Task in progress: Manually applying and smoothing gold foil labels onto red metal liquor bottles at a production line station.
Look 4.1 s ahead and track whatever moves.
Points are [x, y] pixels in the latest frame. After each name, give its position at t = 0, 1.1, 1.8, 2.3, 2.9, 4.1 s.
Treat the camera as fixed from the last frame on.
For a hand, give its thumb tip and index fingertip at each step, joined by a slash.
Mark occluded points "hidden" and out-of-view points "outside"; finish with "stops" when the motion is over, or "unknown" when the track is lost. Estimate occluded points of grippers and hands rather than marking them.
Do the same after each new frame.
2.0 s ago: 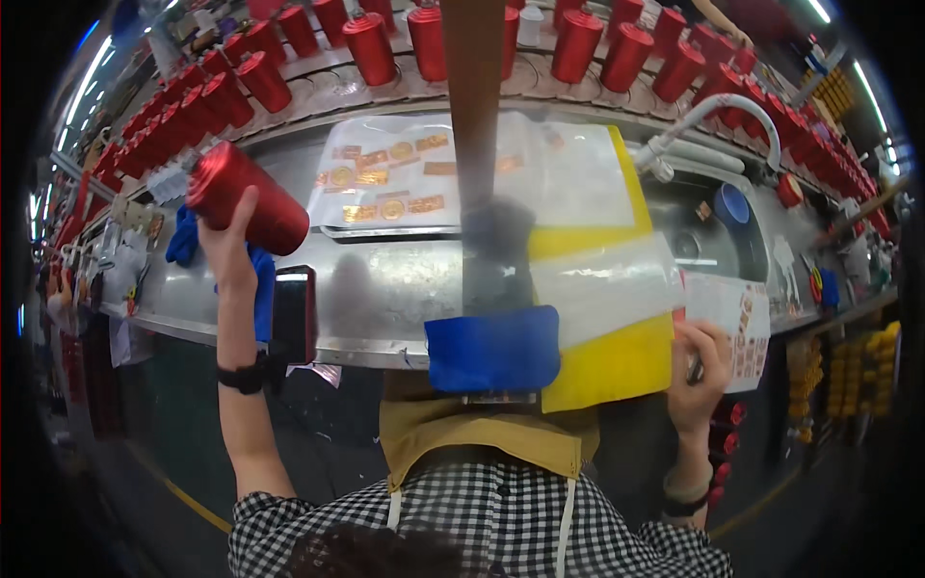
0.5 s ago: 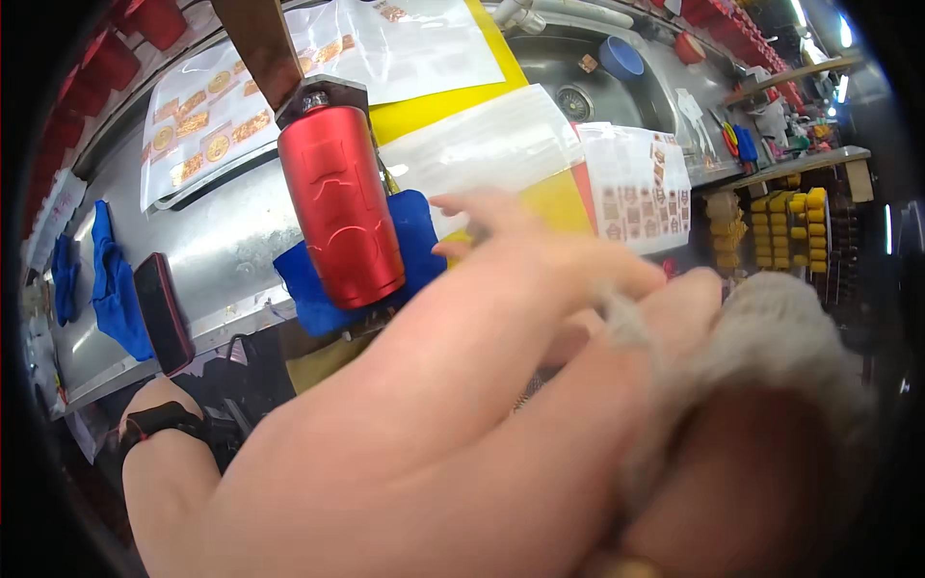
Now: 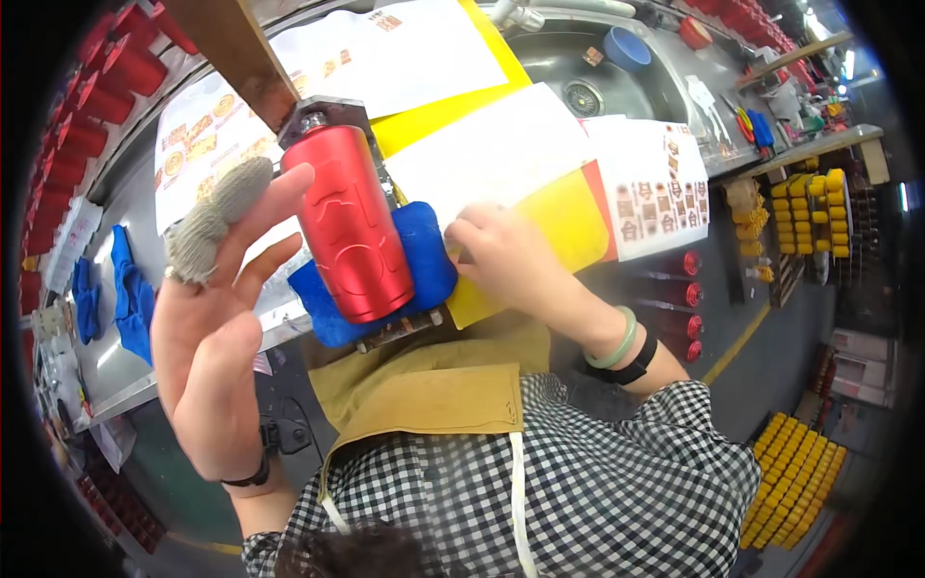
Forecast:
white translucent paper piece: [513, 139] [553, 117] [747, 220] hidden hidden hidden
left hand: [236, 335]/[234, 170] [240, 271]/[227, 187] [243, 253]/[232, 189] [301, 219]/[279, 183] [325, 220]/[288, 183] [324, 219]/[285, 185]
right hand: [458, 259]/[462, 243] [597, 111]/[610, 94] [766, 241]/[772, 239] [701, 249]/[702, 244] [673, 149]/[678, 128] [658, 136]/[659, 127]

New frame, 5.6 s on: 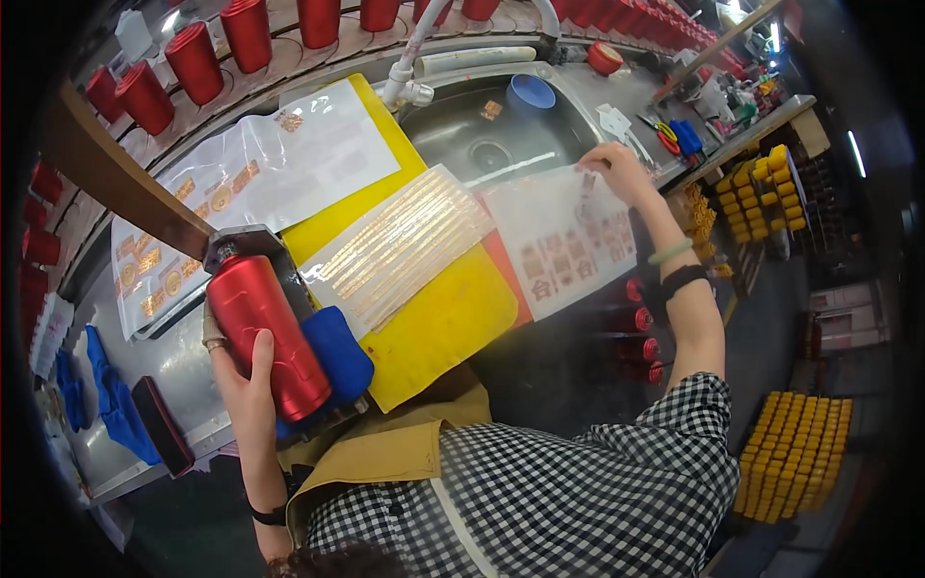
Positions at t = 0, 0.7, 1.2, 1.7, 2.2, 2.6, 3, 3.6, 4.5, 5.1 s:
red metal liquor bottle: [269, 337] [271, 338] [271, 335] [272, 334] [258, 349] [258, 349] [258, 349] [251, 347] stops
gold foil character label: [491, 110] [491, 110] [491, 110] [469, 126] [268, 254] [243, 294] [261, 298] [265, 320] stops
gold foil character label: [587, 194] [464, 166] [468, 147] [472, 125] [477, 102] stops
black squeegee card: hidden hidden hidden hidden [341, 298] [324, 292] [309, 286] [289, 287] [286, 271] [284, 271]
left hand: [256, 332]/[221, 301] [268, 337]/[222, 300] [269, 333]/[224, 295] [277, 331]/[226, 289] [252, 340]/[213, 293] [240, 333]/[183, 275] [243, 331]/[187, 287] [273, 339]/[236, 290] stops
right hand: [587, 166]/[584, 161] [463, 171]/[463, 166] [506, 118]/[513, 116] [466, 120]/[462, 121] [287, 250]/[262, 228] [274, 298]/[265, 264] [264, 314]/[260, 296] [253, 305]/[250, 276] [251, 288]/[249, 279] [248, 288]/[246, 279]

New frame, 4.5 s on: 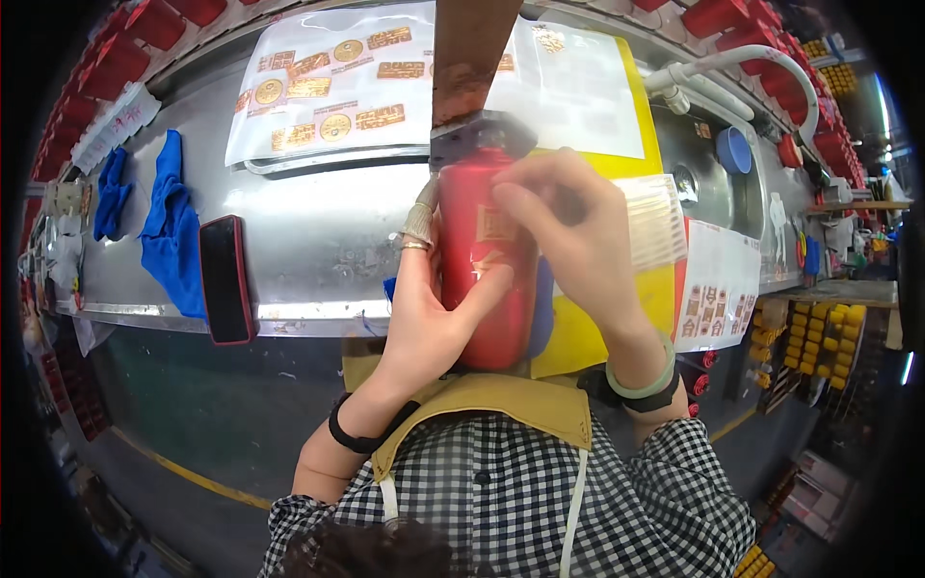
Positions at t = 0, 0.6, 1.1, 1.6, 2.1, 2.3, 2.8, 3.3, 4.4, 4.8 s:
black squeegee card: [567, 207] [565, 205] [566, 204] [579, 233] [572, 231] [574, 233] [579, 265] [565, 259] [567, 255] [577, 263]
left hand: [506, 273]/[448, 188] [507, 268]/[453, 186] [504, 266]/[450, 186] [472, 210]/[446, 158] [474, 209]/[446, 155] [467, 206]/[445, 156] [465, 233]/[438, 166] [480, 261]/[434, 172] unknown
right hand: [504, 196]/[503, 184] [502, 195]/[501, 182] [503, 195]/[501, 182] [541, 188]/[540, 158] [512, 207]/[527, 166] [516, 205]/[527, 167] [557, 212]/[541, 181] [510, 258]/[533, 189] [521, 244]/[528, 193] [571, 221]/[580, 178]

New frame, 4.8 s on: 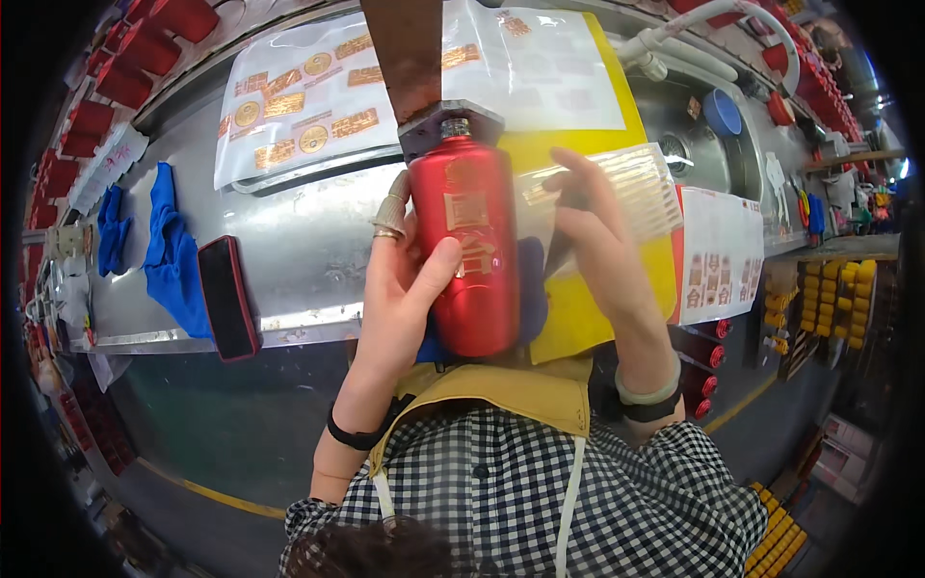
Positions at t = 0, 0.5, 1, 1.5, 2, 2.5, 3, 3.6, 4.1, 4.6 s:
black squeegee card: [561, 243] [563, 150] [449, 141] [511, 81] [551, 154] [547, 172] [525, 163] [522, 155] [519, 154] [459, 114]
left hand: [451, 236]/[412, 173] [477, 239]/[409, 166] [488, 244]/[426, 169] [408, 190]/[402, 152] [457, 165]/[448, 151] [434, 172]/[433, 143] [465, 171]/[444, 135] [449, 156]/[439, 131] [450, 163]/[445, 133] [364, 174]/[398, 148]
right hand: [547, 201]/[555, 157] [566, 130]/[572, 81] [495, 151]/[447, 124] [535, 85]/[504, 57] [570, 139]/[546, 109] [546, 164]/[529, 140] [526, 155]/[504, 132] [475, 172]/[508, 131] [483, 168]/[506, 133] [479, 142]/[445, 109]

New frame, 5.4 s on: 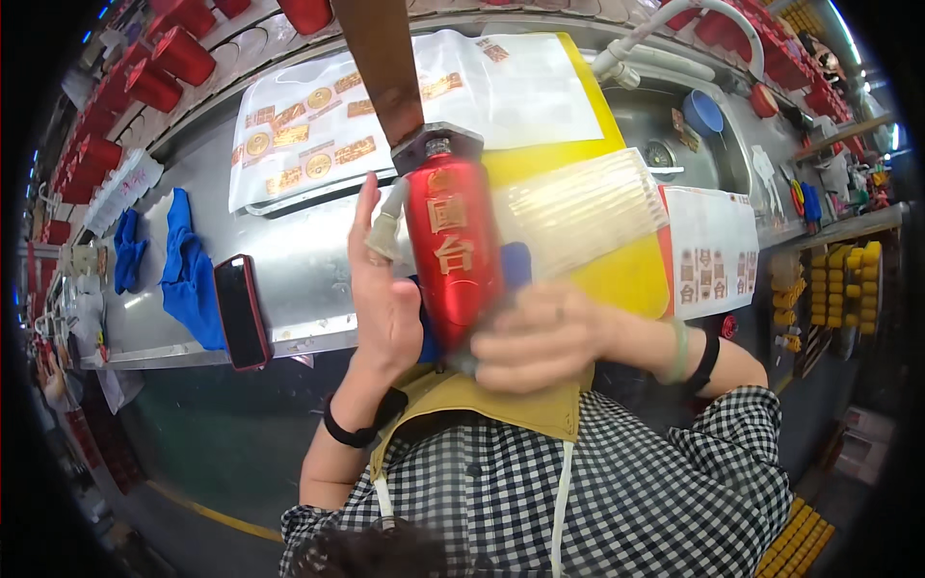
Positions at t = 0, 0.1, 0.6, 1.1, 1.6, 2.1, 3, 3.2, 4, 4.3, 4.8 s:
black squeegee card: [474, 344] [493, 372] [543, 220] [402, 213] [426, 177] [577, 144] [561, 191] [553, 193] [538, 183] [494, 160] [428, 235]
left hand: [396, 263]/[404, 184] [476, 319]/[453, 212] [478, 349]/[465, 262] [304, 287]/[324, 184] [285, 260]/[329, 187] [477, 314]/[458, 223] [442, 265]/[427, 199] [452, 255]/[441, 187] [448, 180]/[438, 169] [443, 171]/[441, 175] [355, 209]/[409, 194]
right hand: [506, 359]/[492, 370] [521, 369]/[511, 363] [538, 231]/[559, 201] [415, 238]/[422, 224] [439, 230]/[423, 220] [576, 139]/[591, 112] [567, 179]/[574, 157] [563, 182]/[569, 160] [547, 171]/[555, 147] [512, 177]/[497, 155] [474, 246]/[450, 236]

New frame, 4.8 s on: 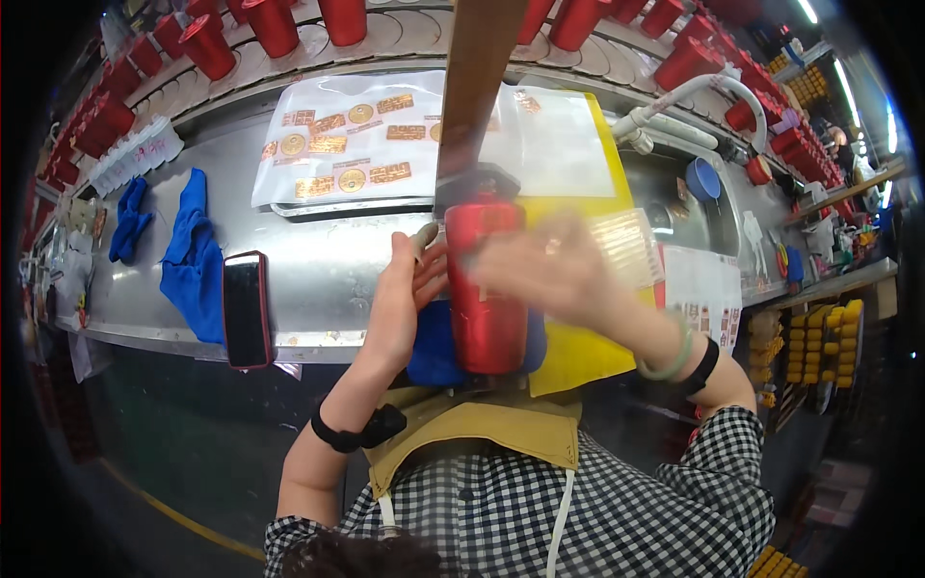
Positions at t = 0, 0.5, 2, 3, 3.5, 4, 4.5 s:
black squeegee card: [471, 263] [490, 344] [546, 144] [491, 181] [493, 199] [570, 292] [585, 175]
left hand: [395, 228]/[438, 225] [428, 247]/[458, 234] [495, 299]/[467, 244] [410, 206]/[447, 199] [368, 241]/[430, 224] [491, 270]/[457, 222] [510, 280]/[458, 215]
right hand: [510, 279]/[494, 266] [526, 343]/[512, 344] [546, 149]/[546, 132] [510, 182]/[510, 164] [495, 233]/[492, 220] [552, 318]/[561, 289] [559, 169]/[564, 167]

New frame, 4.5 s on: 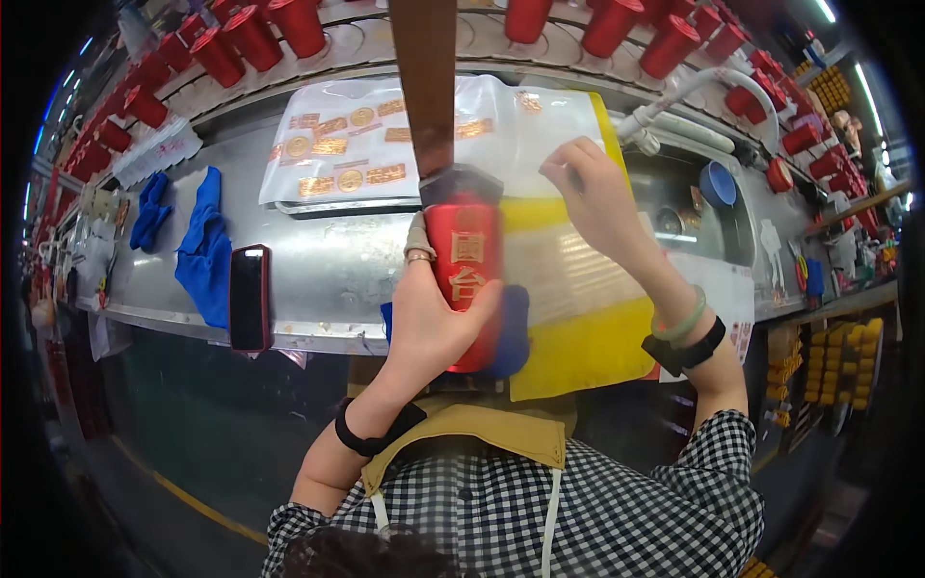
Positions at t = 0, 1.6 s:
red metal liquor bottle: [465, 282] [486, 264]
gold foil character label: [467, 256] [499, 248]
left hand: [489, 283]/[439, 217] [516, 274]/[451, 228]
right hand: [546, 171]/[553, 169] [456, 115]/[463, 114]

